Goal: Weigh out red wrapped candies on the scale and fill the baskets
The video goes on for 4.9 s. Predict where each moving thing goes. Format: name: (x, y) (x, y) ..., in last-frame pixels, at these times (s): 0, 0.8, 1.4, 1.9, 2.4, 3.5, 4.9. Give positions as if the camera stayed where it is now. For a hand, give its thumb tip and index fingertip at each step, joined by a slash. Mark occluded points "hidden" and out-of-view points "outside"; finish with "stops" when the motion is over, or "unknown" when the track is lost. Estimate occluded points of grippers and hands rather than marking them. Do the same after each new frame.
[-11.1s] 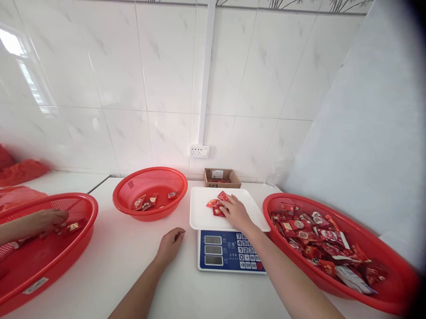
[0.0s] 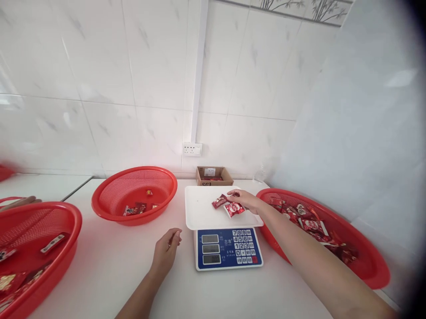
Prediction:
bunch of red wrapped candies: (228, 205) (216, 206) (222, 206) stops
gold and red candy packet: hidden hidden hidden hidden (286, 198) (287, 223) (287, 223)
small red wrapped candies: hidden hidden hidden hidden hidden (272, 199) (236, 193)
right hand: (226, 198)/(227, 195) (217, 212)/(216, 199) (256, 195)/(253, 187) (271, 231)/(266, 227) (284, 203)/(282, 203) (270, 198)/(267, 198) (242, 199)/(236, 193)

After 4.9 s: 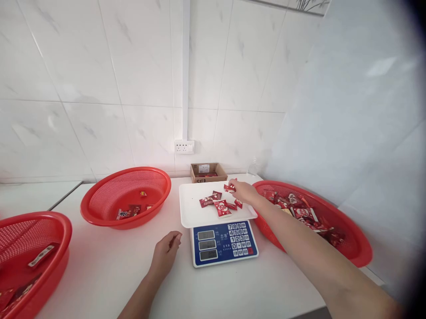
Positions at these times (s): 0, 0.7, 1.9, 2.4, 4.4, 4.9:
right hand: (236, 193)/(230, 188) (277, 204)/(278, 205) (232, 192)/(224, 183) (211, 210)/(209, 195) unknown

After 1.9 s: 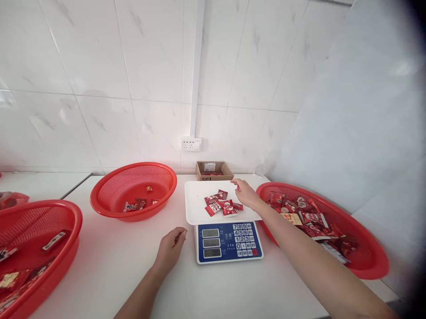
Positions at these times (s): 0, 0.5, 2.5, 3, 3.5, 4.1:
handful of red and white candies: hidden hidden hidden (285, 206) (283, 215) hidden
right hand: (238, 191)/(230, 182) (216, 208)/(215, 193) unknown

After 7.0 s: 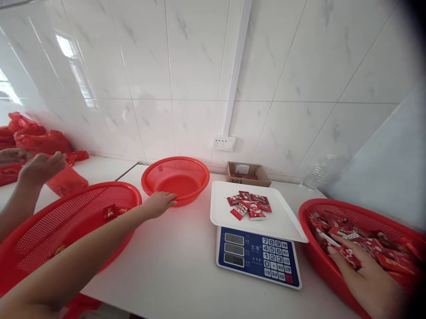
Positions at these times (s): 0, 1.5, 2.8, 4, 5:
bunch of red wrapped candies: (249, 205) (257, 204) (193, 178) (176, 196) (176, 196)
handful of red and white candies: (341, 249) (338, 249) (337, 249) (235, 203) (235, 203)
left hand: (176, 200)/(177, 199) (257, 213)/(251, 192) (199, 179)/(196, 176) (199, 222)/(201, 220) (203, 224)/(204, 223)
right hand: (329, 244)/(330, 237) (333, 246)/(325, 235) (330, 248)/(323, 235) (323, 227)/(319, 210) (342, 242)/(331, 226)

